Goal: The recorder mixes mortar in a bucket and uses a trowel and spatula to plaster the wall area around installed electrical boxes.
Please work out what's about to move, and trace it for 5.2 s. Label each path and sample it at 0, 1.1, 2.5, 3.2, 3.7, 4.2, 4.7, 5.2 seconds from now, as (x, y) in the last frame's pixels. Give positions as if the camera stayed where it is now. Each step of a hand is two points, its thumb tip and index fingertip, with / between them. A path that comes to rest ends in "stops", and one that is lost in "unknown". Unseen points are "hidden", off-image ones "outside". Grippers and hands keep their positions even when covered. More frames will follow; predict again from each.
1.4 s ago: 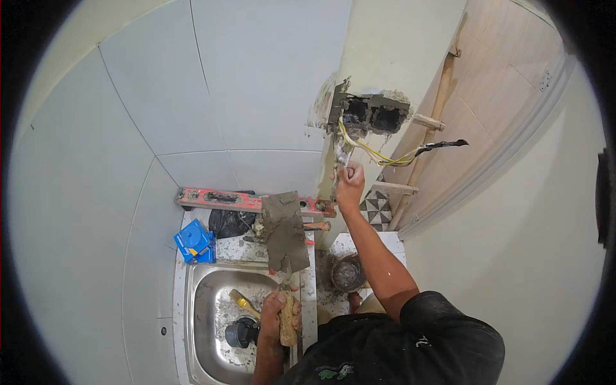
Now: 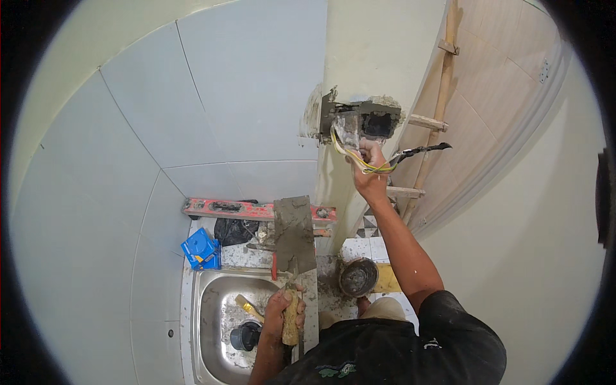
large wooden-handled trowel with mortar: (294, 255) (320, 256) (331, 256) (315, 260) (313, 258) (313, 259) (310, 257) (309, 256)
small metal putty spatula: (352, 141) (381, 244) (404, 207) (372, 96) (368, 87) (379, 90) (367, 95) (363, 90)
left hand: (286, 293)/(299, 288) (302, 300)/(318, 293) (333, 310)/(321, 291) (321, 313)/(311, 298) stops
right hand: (352, 151)/(357, 146) (385, 252)/(384, 246) (421, 220)/(419, 216) (379, 79)/(377, 85) (373, 71)/(368, 74) (387, 75)/(390, 76) (372, 85)/(377, 85) (363, 76)/(364, 75)

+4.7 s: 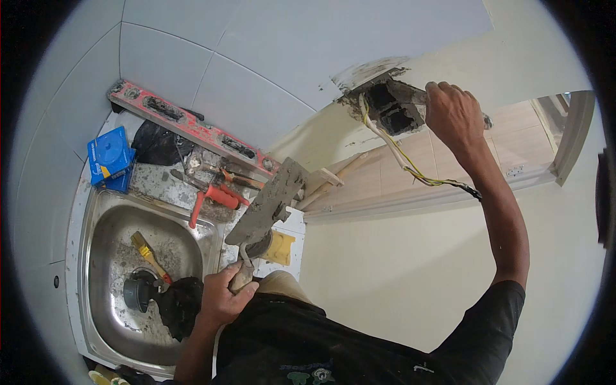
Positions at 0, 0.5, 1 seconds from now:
small metal putty spatula: (422, 98) (420, 91) (426, 86)
right hand: (434, 96)/(438, 99) (431, 83)/(433, 83) (441, 82)/(438, 81)

